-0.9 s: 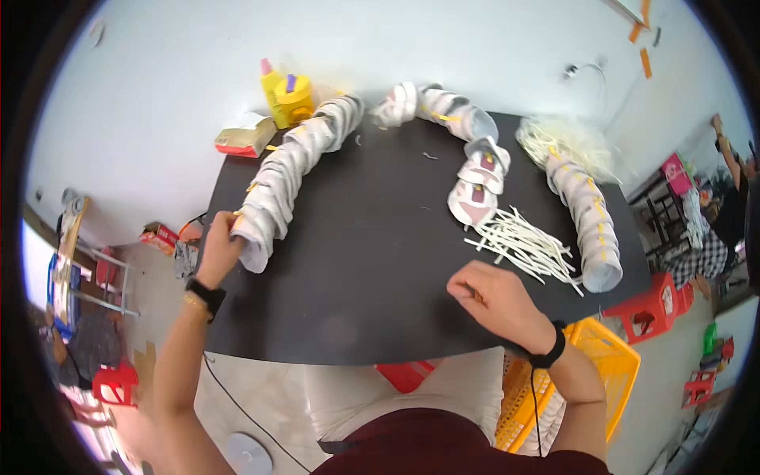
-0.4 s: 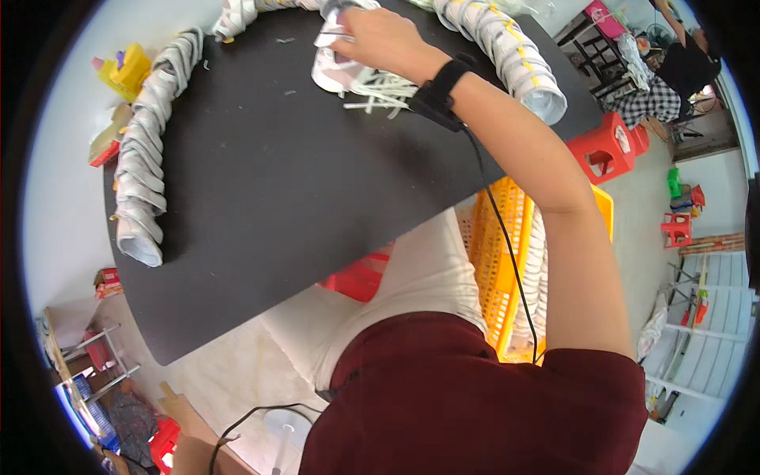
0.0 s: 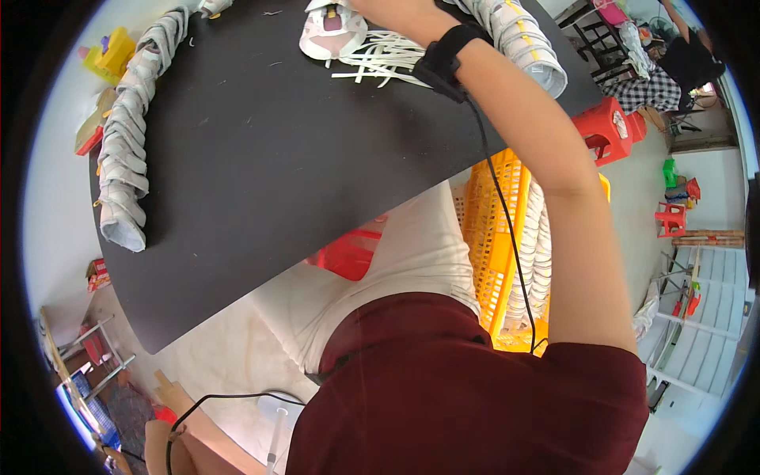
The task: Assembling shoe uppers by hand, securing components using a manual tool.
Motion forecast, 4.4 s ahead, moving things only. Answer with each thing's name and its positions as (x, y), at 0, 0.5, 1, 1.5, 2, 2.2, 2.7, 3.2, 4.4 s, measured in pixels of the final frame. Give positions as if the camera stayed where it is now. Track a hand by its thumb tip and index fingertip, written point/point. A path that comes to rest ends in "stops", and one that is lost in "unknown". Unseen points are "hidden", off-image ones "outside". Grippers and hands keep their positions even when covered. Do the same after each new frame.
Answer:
white and pink shoe upper: (332, 6) (315, 2) (297, 3) outside (254, 141) (256, 190) (257, 234) (276, 230) (252, 206)
orange-handled awl tool: hidden hidden hidden hidden (316, 86) (323, 109) (344, 168) hidden hidden
left hand: (186, 402)/(189, 390) (210, 416)/(210, 412) (204, 437)/(206, 437) (277, 289)/(287, 284) (330, 212)/(289, 177) (347, 217)/(326, 205) (276, 248)/(287, 234) (306, 233)/(306, 217) (268, 225)/(271, 209)
right hand: outside (321, 15)/outside (318, 0)/(308, 3) outside (280, 110)/(278, 79) (309, 143)/(297, 114) (339, 216)/(288, 155) (316, 201)/(290, 159) (367, 99)/(367, 95)

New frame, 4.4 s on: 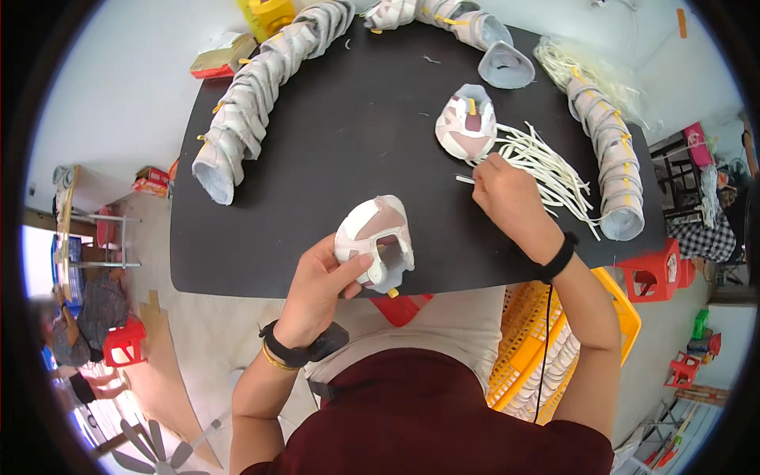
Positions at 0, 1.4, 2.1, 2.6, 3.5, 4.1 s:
white and pink shoe upper: (375, 242) (378, 258) (376, 260) (373, 258) (386, 254) (390, 230)
white shoelace: (467, 180) (389, 270) (385, 266) (384, 262) hidden hidden
orange-handled awl tool: hidden (434, 265) (396, 274) (392, 271) hidden hidden
left hand: (368, 256)/(373, 242) (378, 273)/(378, 260) (376, 274)/(372, 263) (369, 276)/(371, 252) (375, 270)/(377, 262) (372, 248)/(370, 250)
right hand: (482, 184)/(484, 180) (413, 272)/(416, 264) (413, 279)/(405, 275) (409, 277)/(401, 269) (424, 285)/(416, 271) (392, 261)/(395, 261)

